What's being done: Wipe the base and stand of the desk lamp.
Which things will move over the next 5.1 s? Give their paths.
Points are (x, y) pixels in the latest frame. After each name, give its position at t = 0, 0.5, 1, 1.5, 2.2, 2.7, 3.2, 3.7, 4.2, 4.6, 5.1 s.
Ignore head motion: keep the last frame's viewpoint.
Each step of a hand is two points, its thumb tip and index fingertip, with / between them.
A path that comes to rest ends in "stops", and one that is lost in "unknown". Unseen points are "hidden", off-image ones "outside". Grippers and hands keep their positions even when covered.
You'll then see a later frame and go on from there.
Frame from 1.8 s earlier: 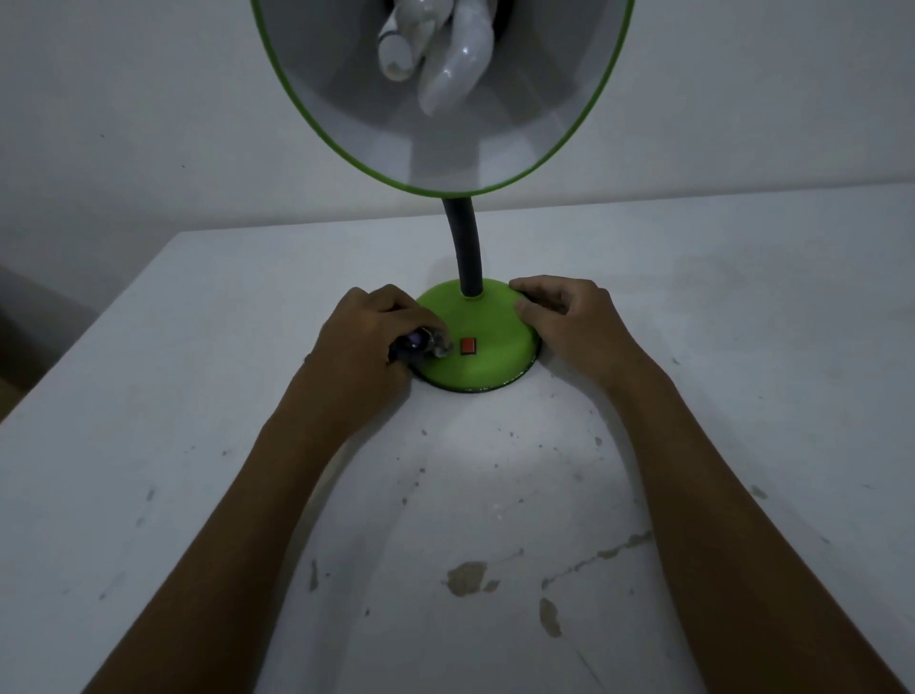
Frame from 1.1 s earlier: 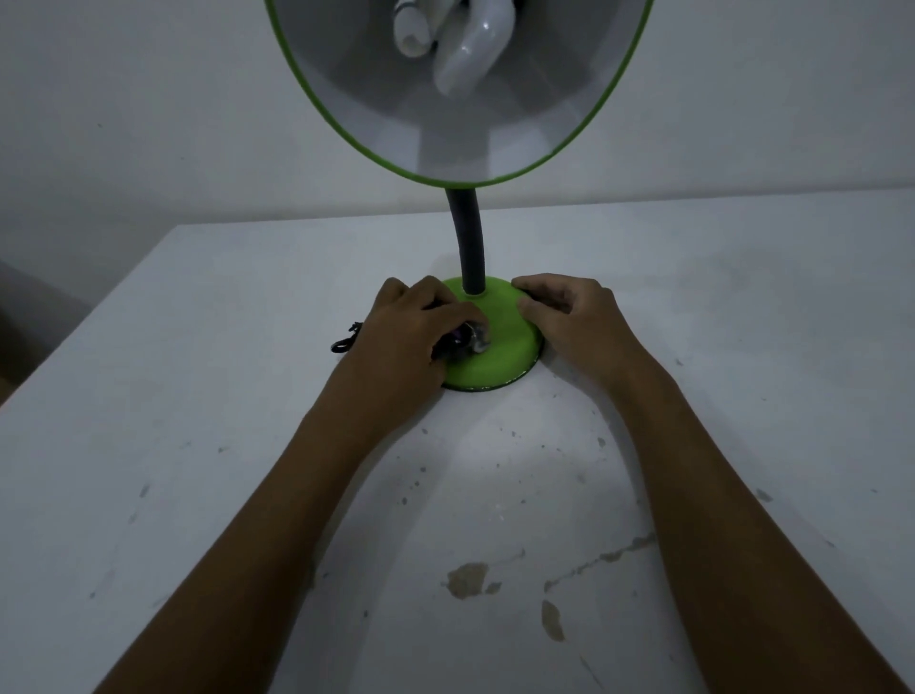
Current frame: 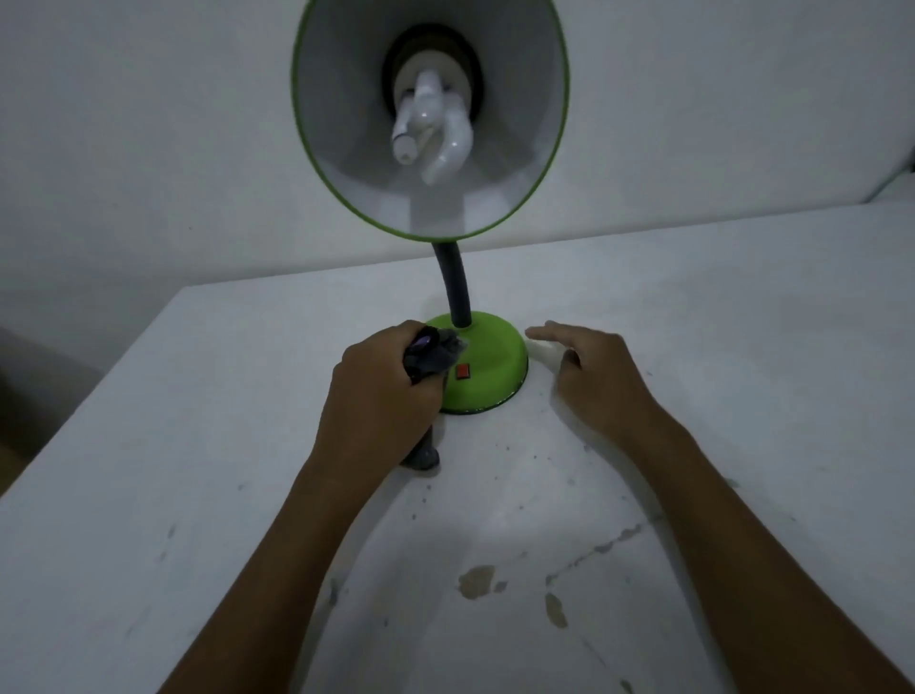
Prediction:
dark gray cleaning cloth: (427, 363) (514, 380) (419, 360) (535, 363) (490, 401) (458, 421) (488, 418) (436, 429) (396, 386) (464, 424) (408, 419)
green desk lamp: (452, 269) (452, 269) (452, 269) (452, 269) (428, 240) (431, 245) (433, 248) (434, 251) stops
left hand: (451, 352)/(446, 350) (538, 391)/(526, 344) (502, 312)/(488, 313) (540, 361)/(539, 346) (470, 411)/(477, 378) (426, 423)/(460, 398) (456, 408)/(472, 395) (401, 434)/(437, 407) (468, 399)/(472, 397) (428, 420)/(456, 403) (396, 421)/(424, 405)
right hand: (580, 368)/(532, 334) (562, 342)/(527, 324) (591, 308)/(541, 297) (573, 297)/(541, 276) (503, 331)/(468, 342) (505, 325)/(466, 348) (505, 332)/(469, 352) (504, 333)/(474, 344) (510, 332)/(476, 347) (514, 330)/(468, 350) (482, 353)/(464, 354)

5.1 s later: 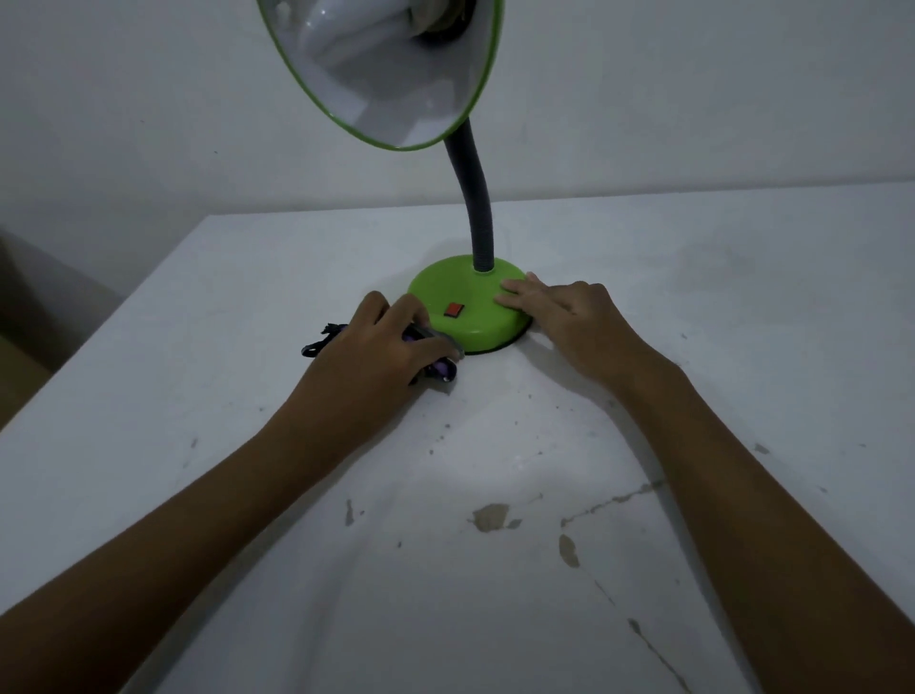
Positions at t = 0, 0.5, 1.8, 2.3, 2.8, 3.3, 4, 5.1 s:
dark gray cleaning cloth: (432, 359) (376, 325) (424, 307) (432, 292) (491, 319) (469, 342) (480, 377) (415, 357)
green desk lamp: (473, 190) (474, 196) (486, 204) stops
left hand: (420, 359)/(449, 346) (373, 324)/(389, 306) (439, 304)/(440, 306) (449, 290)/(455, 280) (496, 321)/(518, 302) (466, 352)/(487, 319) (465, 371)/(484, 351) (407, 355)/(435, 332)
right hand: (514, 298)/(494, 299) (478, 298)/(492, 269) (524, 300)/(512, 273) (538, 288)/(516, 270) (535, 294)/(526, 264) (532, 294)/(525, 265) (524, 298)/(528, 265) (525, 300)/(526, 264)

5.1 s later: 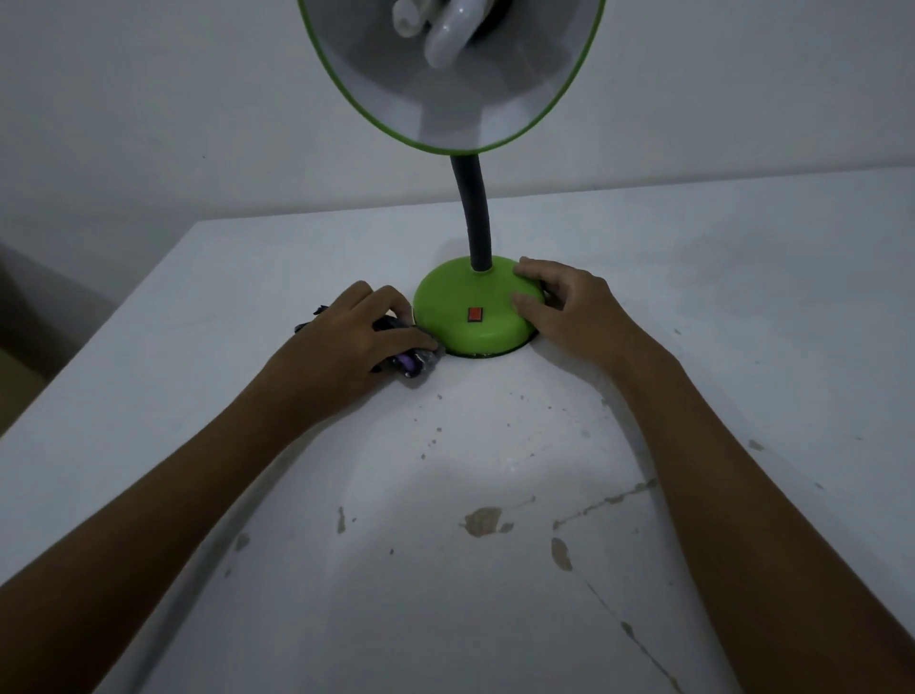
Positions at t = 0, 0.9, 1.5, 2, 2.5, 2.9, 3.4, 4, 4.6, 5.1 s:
dark gray cleaning cloth: (406, 359) (388, 306) (424, 251) (456, 296) (423, 278) (471, 318) (476, 326) (400, 309) (474, 343) (427, 373)
left hand: (399, 357)/(425, 334) (401, 311)/(403, 300) (433, 239)/(426, 254) (463, 295)/(468, 291) (435, 267)/(431, 268) (483, 320)/(498, 311) (470, 330)/(495, 314) (425, 282)/(432, 279) (444, 260)/(481, 305) (355, 293)/(361, 257)
right hand: (515, 299)/(516, 262) (518, 298)/(517, 263) (516, 295)/(512, 261) (515, 294)/(510, 261) (543, 272)/(534, 257) (537, 277)/(535, 256) (538, 278)/(529, 260) (539, 278)/(530, 259) (444, 331)/(456, 362) (484, 299)/(453, 314)

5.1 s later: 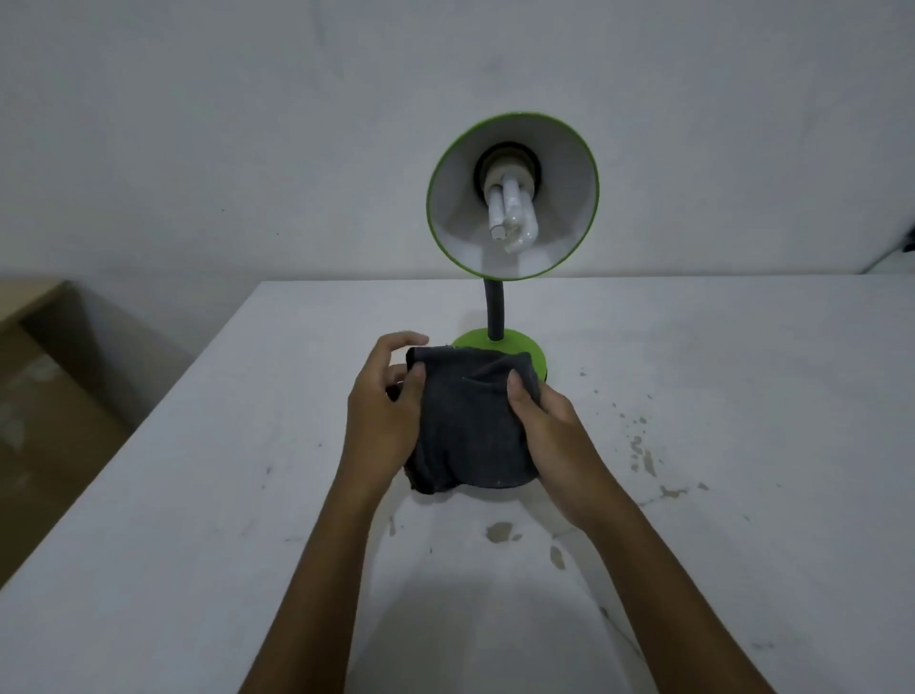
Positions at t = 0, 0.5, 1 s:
dark gray cleaning cloth: (467, 418) (355, 405) (346, 393)
left hand: (422, 360)/(428, 336) (342, 362)/(331, 357) (326, 362)/(320, 355)
right hand: (509, 369)/(485, 377) (395, 373)/(394, 390) (380, 368)/(393, 380)

